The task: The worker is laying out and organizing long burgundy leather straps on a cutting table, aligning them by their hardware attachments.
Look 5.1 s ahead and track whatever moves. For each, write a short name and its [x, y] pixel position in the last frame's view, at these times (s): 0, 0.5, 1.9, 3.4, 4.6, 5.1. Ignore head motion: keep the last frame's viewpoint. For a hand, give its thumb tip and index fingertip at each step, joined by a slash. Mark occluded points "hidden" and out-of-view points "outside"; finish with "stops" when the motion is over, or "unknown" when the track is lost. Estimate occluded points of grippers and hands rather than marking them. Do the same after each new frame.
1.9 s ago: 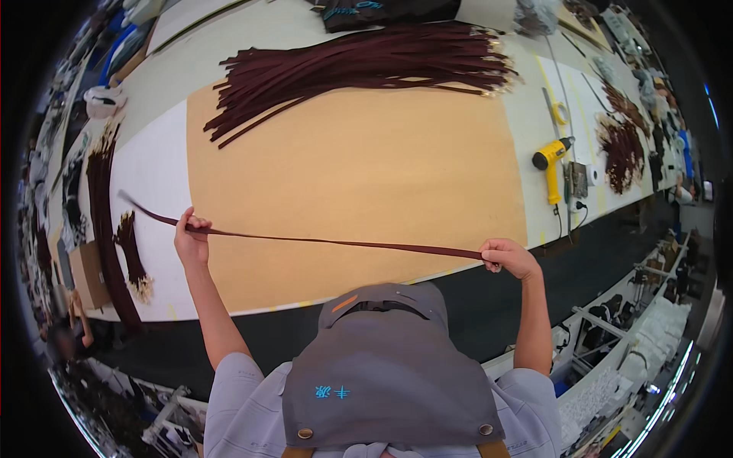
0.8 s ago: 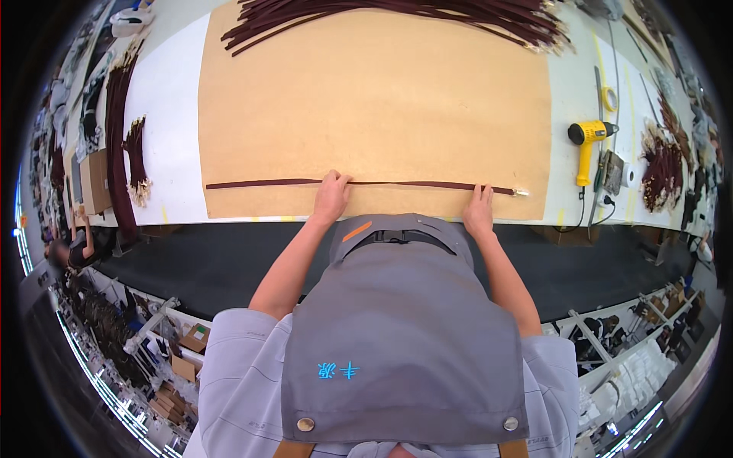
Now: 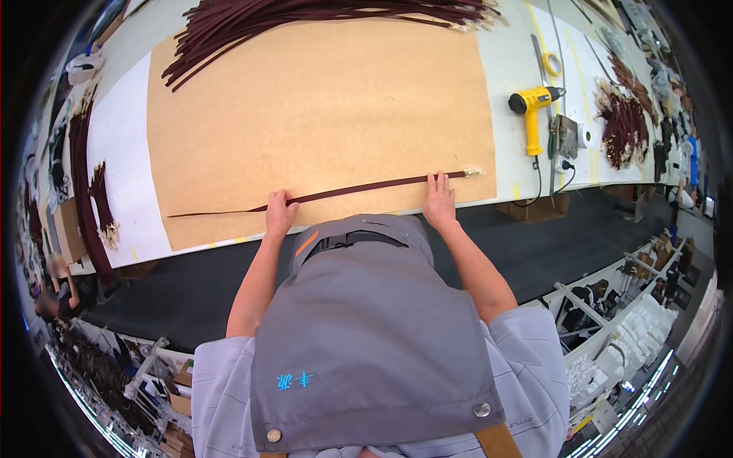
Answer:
burgundy leather strap with gold clasp: hidden hidden hidden [278, 120] [313, 187] [311, 193]
left hand: [295, 205]/[288, 199] [257, 219]/[236, 215] [282, 175]/[268, 168] [181, 100]/[188, 92] [258, 211]/[246, 196] [261, 217]/[246, 203]
right hand: [432, 198]/[434, 174] [415, 198]/[429, 174] [422, 138]/[431, 126] [425, 151]/[429, 154] [422, 192]/[420, 171] [426, 199]/[427, 176]

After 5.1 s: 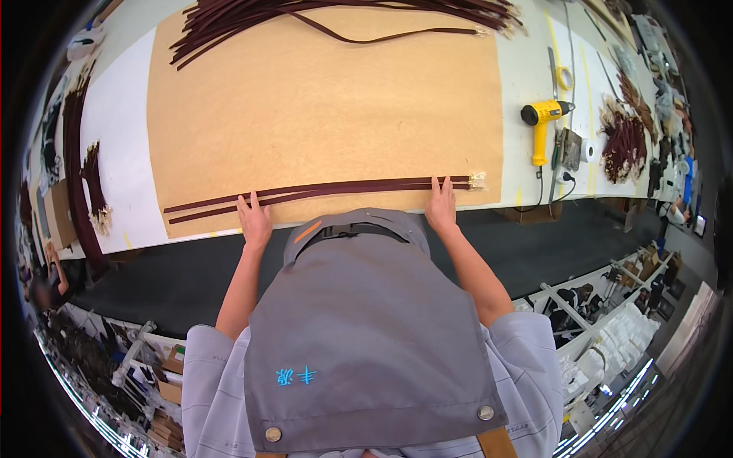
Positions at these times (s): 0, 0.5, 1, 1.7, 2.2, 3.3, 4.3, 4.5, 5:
burgundy leather strap with gold clasp: [338, 38] [338, 38] [338, 38] [338, 38] [338, 38] [315, 47] [323, 173] [327, 175] [321, 179]
right hand: [435, 199]/[437, 176] [459, 182]/[465, 177] [499, 234]/[500, 236] [444, 198]/[446, 175] [437, 196]/[442, 177] [385, 88]/[387, 86] [478, 177]/[479, 180] [476, 175]/[478, 178] [463, 174]/[467, 171]

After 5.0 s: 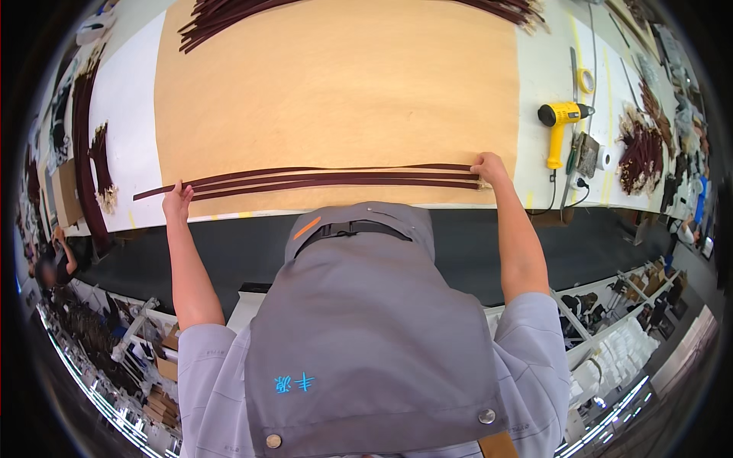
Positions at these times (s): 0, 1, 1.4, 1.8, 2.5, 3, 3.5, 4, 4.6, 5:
burgundy leather strap with gold clasp: [324, 168] [332, 163] [333, 164] [315, 161] [299, 173] [325, 173] stops
left hand: [177, 183]/[181, 183] [327, 159]/[319, 156] [329, 162]/[322, 160] [303, 163]/[295, 159] [264, 183]/[250, 177] [260, 188]/[246, 181] [281, 160]/[271, 150] [315, 135]/[299, 125] [315, 143]/[300, 132] [344, 112]/[338, 114]
right hand: [473, 169]/[477, 167] [470, 175]/[475, 181] [502, 242]/[507, 240] [456, 181]/[457, 163] [453, 181]/[456, 161] [443, 184]/[445, 164] [442, 162]/[448, 147] [467, 47]/[474, 43] [468, 15]/[470, 14] [442, 53]/[439, 56]

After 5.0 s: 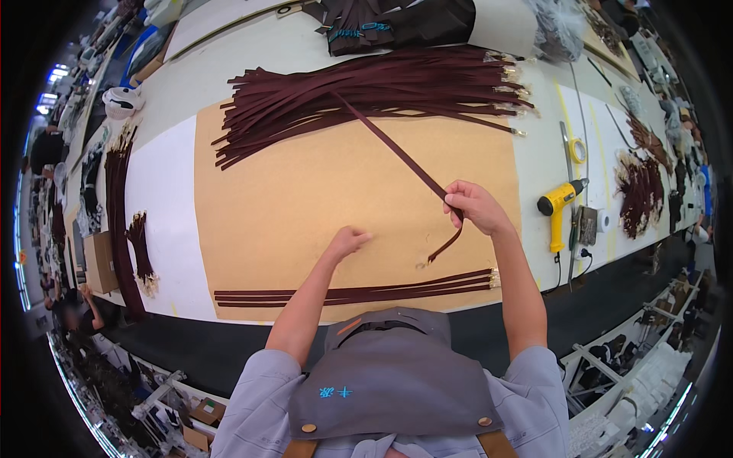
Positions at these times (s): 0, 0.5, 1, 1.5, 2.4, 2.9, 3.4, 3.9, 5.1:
burgundy leather strap with gold clasp: [384, 137] [352, 187] [328, 207] [329, 265] [350, 272] stops
left hand: [370, 239]/[365, 238] [366, 256]/[366, 268] [314, 313]/[329, 307] [187, 268]/[194, 263] [233, 277]/[235, 277] [254, 276]/[251, 276] [335, 278]/[331, 276] [335, 278]/[330, 276] [278, 283]/[256, 281]
right hand: [449, 196]/[448, 198] [406, 269]/[407, 271] [360, 308]/[362, 309] [464, 301]/[465, 306] [486, 265]/[484, 262] [488, 258]/[487, 255] [431, 269]/[433, 264] [477, 266]/[479, 266] [459, 279]/[464, 263]

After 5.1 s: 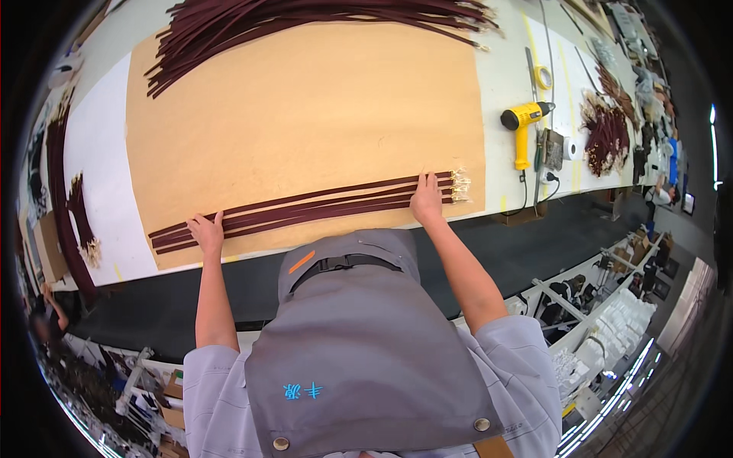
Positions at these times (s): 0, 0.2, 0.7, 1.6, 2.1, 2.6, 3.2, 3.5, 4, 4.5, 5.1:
burgundy leather strap with gold clasp: hidden hidden [311, 25] [298, 34] [348, 22] [320, 52] [292, 161] [296, 190] [302, 180] [285, 187] [293, 191]
left hand: [220, 214]/[197, 216] [224, 212]/[202, 213] [306, 163]/[284, 155] [308, 165]/[288, 160] [306, 162]/[288, 157] [344, 74]/[356, 73] [109, 189]/[116, 178] [132, 224]/[137, 218] [163, 211]/[166, 213] [187, 217]/[187, 219] [213, 217]/[197, 215]
right hand: [420, 192]/[425, 174] [419, 193]/[426, 178] [438, 83]/[445, 71] [448, 61]/[449, 51] [429, 81]/[432, 76] [399, 133]/[400, 144] [479, 174]/[475, 181] [482, 162]/[478, 172] [456, 164]/[454, 160] [447, 166]/[447, 164] [445, 164]/[445, 164]

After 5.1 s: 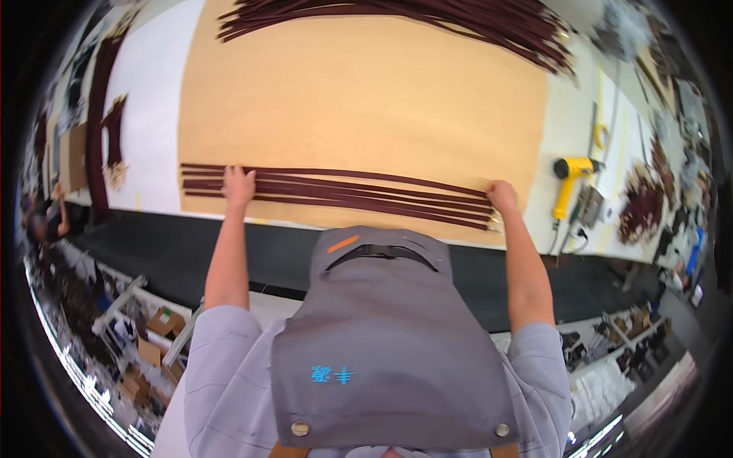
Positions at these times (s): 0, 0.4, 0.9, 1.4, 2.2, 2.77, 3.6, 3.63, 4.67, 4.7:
burgundy leather strap with gold clasp: [341, 173] [351, 174] [364, 175] [364, 175] [364, 175] [364, 175] hidden hidden hidden hidden
left hand: [252, 172]/[237, 166] [256, 168]/[240, 159] [342, 155]/[324, 122] [343, 153]/[324, 110] [332, 138]/[319, 101] [442, 227]/[440, 226] [448, 299]/[449, 298] [450, 301]/[452, 301] [445, 358]/[448, 353] [444, 358]/[447, 353]
right hand: [490, 192]/[491, 192] [493, 187]/[490, 185] [454, 158]/[478, 135] [456, 146]/[475, 130] [441, 283]/[438, 285] [398, 308]/[393, 308] [330, 320]/[326, 316] [331, 319]/[326, 315] [347, 342]/[345, 337] [346, 343]/[344, 339]

